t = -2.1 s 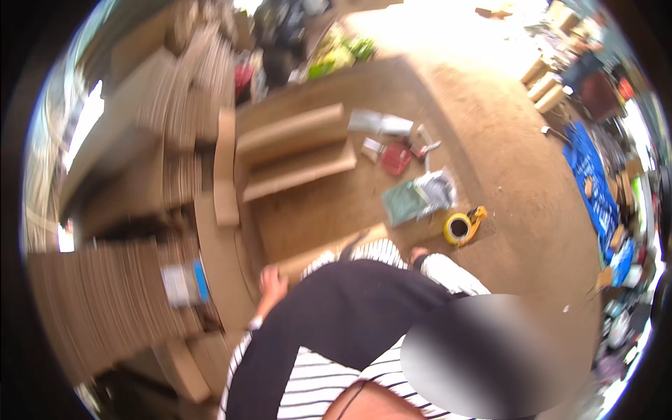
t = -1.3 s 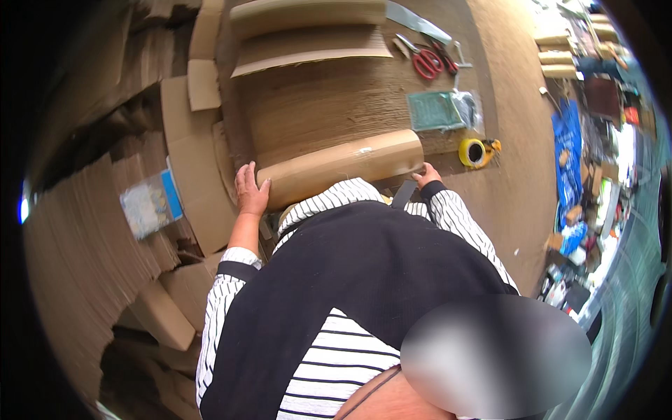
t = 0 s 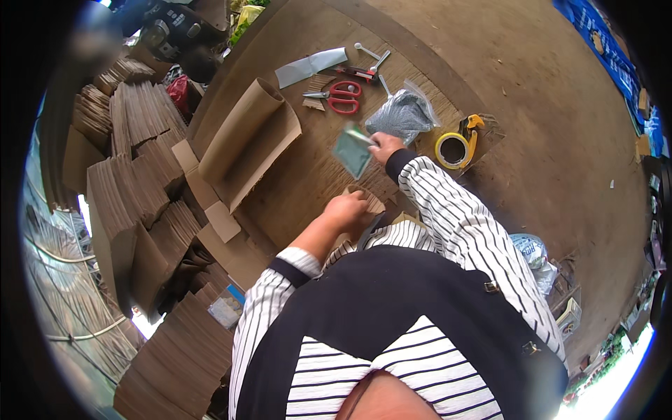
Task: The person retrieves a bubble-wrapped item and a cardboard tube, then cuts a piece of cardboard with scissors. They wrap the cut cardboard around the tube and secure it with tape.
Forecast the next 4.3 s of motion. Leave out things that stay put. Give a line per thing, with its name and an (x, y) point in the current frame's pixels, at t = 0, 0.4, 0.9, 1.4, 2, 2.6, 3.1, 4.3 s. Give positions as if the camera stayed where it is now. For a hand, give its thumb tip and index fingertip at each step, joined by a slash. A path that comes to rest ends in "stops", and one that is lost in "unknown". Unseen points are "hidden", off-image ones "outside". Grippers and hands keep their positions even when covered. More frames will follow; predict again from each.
taped cardboard tube: (364, 206) (305, 227) (286, 274) (270, 299) (267, 328) (255, 313) (267, 329) hidden
green packet: (353, 150) (326, 163) (326, 163) (326, 163) hidden hidden hidden hidden
clear bag of gray pellets: (402, 117) (402, 119) (384, 120) (229, 308) (224, 367) (218, 324) (204, 331) (208, 320)
left hand: (364, 216)/(360, 214) (305, 264)/(299, 260) (303, 303)/(289, 302) (294, 321)/(277, 317) (286, 329)/(246, 318) (278, 313)/(220, 299) (263, 316)/(214, 298) (270, 320)/(213, 296)
right hand: (373, 147)/(378, 137) (412, 107)/(432, 93) (392, 111)/(390, 101) (252, 310)/(212, 265) (223, 365)/(205, 349) (290, 328)/(230, 281) (271, 338)/(205, 290) (250, 303)/(206, 258)

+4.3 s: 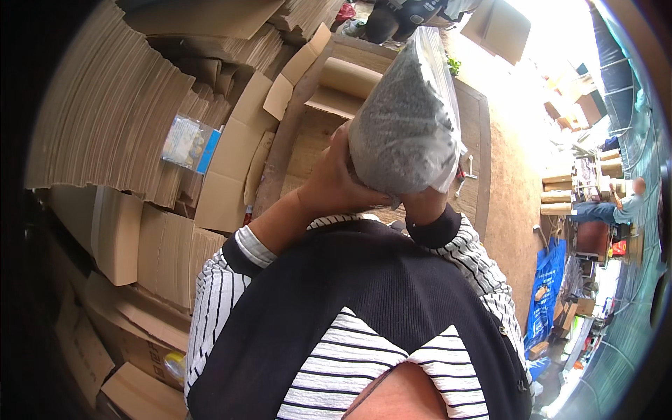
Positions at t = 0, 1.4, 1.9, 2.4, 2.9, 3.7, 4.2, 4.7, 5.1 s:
taped cardboard tube: hidden (355, 188) (355, 185) (332, 202) (321, 206) (342, 199) (339, 194) (334, 199) (330, 204)
green packet: hidden (389, 183) (466, 155) (359, 181) (349, 172) hidden hidden hidden hidden
clear bag of gray pellets: (405, 126) (254, 149) (285, 131) (299, 120) (292, 115) (309, 121) (304, 115) (383, 150) (394, 155)
left hand: (388, 200)/(364, 118) (286, 159)/(275, 132) (305, 161)/(296, 134) (330, 163)/(331, 144) (322, 164)/(322, 136) (324, 159)/(321, 131) (322, 165)/(315, 135) (369, 172)/(365, 123) (361, 198)/(371, 121)
right hand: (381, 169)/(439, 118) (400, 180)/(411, 166) (470, 151)/(466, 138) (381, 163)/(382, 120) (375, 187)/(361, 179) (362, 199)/(361, 195) (377, 171)/(363, 167) (385, 204)/(400, 102) (390, 185)/(402, 130)

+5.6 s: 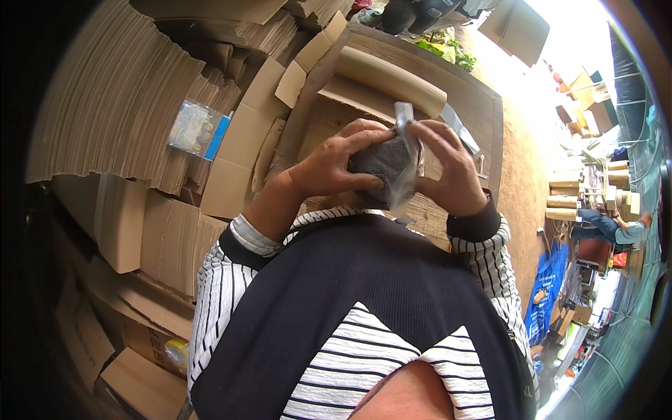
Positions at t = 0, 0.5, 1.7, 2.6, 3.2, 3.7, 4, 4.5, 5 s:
taped cardboard tube: (349, 199) (365, 196) (388, 187) (384, 195) (384, 194) (380, 178) (390, 175) (410, 180) (413, 169)
clear bag of gray pellets: (386, 166) (383, 165) (392, 162) (389, 180) (392, 173) (388, 160) (393, 165) (387, 166) (395, 166)
left hand: (378, 190)/(391, 133) (383, 179)/(386, 135) (385, 201)/(389, 185) (380, 167)/(385, 148) (383, 193)/(392, 160) (378, 189)/(390, 159) (386, 177)/(394, 155) (370, 176)/(393, 157) (390, 174)/(394, 149)
right hand: (407, 182)/(413, 127) (398, 183)/(394, 149) (404, 177)/(401, 150) (394, 174)/(395, 146) (396, 182)/(399, 152) (400, 190)/(401, 159) (395, 195)/(396, 168) (415, 213)/(420, 199) (415, 238)/(413, 231)

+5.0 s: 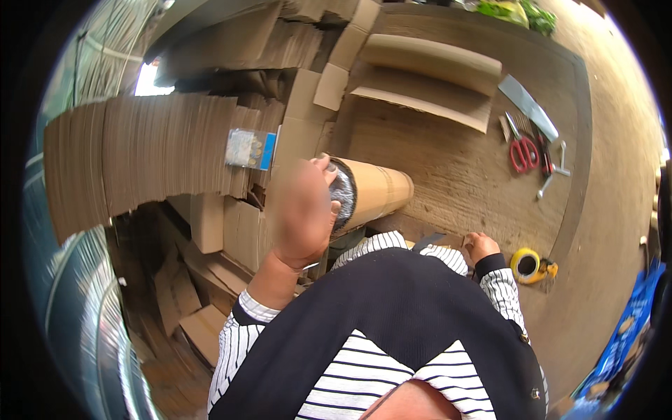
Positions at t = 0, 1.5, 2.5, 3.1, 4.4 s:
taped cardboard tube: (370, 192) (387, 186) (371, 196) (346, 198) (369, 206)
clear bag of gray pellets: (339, 193) (451, 111) (405, 200) (358, 194) (365, 155)
left hand: (335, 201)/(335, 176) (363, 240)/(349, 213) (319, 176)/(318, 169) (320, 150)/(327, 148) (355, 219)/(343, 174)
right hand: (468, 245)/(469, 237) (391, 199)/(387, 176) (359, 223)/(351, 214) (340, 228)/(334, 220) (478, 248)/(476, 236)

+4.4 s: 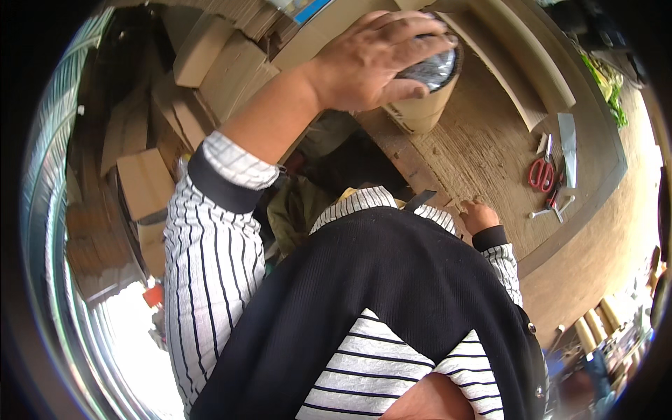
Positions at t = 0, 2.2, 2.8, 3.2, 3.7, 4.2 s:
taped cardboard tube: (422, 101) (501, 97) stops
clear bag of gray pellets: (430, 61) (407, 48) stops
long cardboard strip: hidden (254, 160) (249, 157) (254, 154) (256, 153) (258, 147)
left hand: (426, 95)/(451, 46) (289, 166)/(271, 165) (270, 142)/(269, 141) (267, 156)/(265, 151) (269, 141)/(270, 138) (280, 143)/(277, 142)
right hand: (461, 215)/(464, 204) (449, 149)/(450, 144) (318, 152)/(318, 143) (270, 139)/(277, 133) (265, 141)/(273, 134) (270, 138)/(276, 129)

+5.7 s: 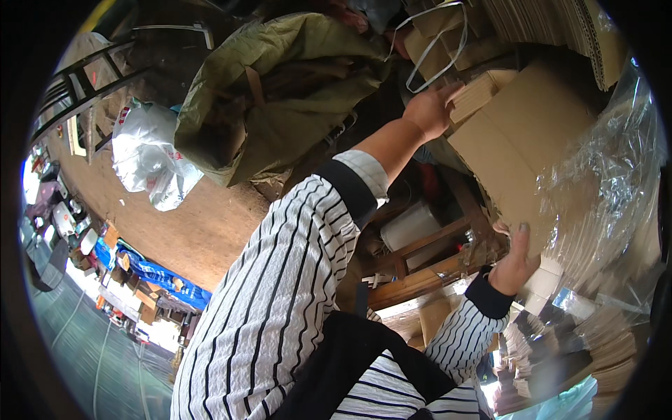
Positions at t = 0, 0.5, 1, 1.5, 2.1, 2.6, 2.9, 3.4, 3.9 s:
long cardboard strip: (525, 147) (513, 133) (535, 193) (519, 168) (537, 181) stops
crumpled clear plastic wrap: (604, 189) (604, 189) (604, 189) (622, 125) hidden hidden hidden hidden hidden
left hand: (451, 105)/(458, 86) (403, 88)/(402, 65) (417, 97)/(416, 79) (557, 95)/(544, 74) unknown
right hand: (524, 227)/(527, 217) (494, 208)/(493, 201) (454, 203)/(445, 193) (419, 198)/(417, 188) (464, 148)/(469, 148) (573, 103)/(568, 92) (631, 101)/(626, 90) (596, 368)/(607, 355) (471, 389)/(487, 368)

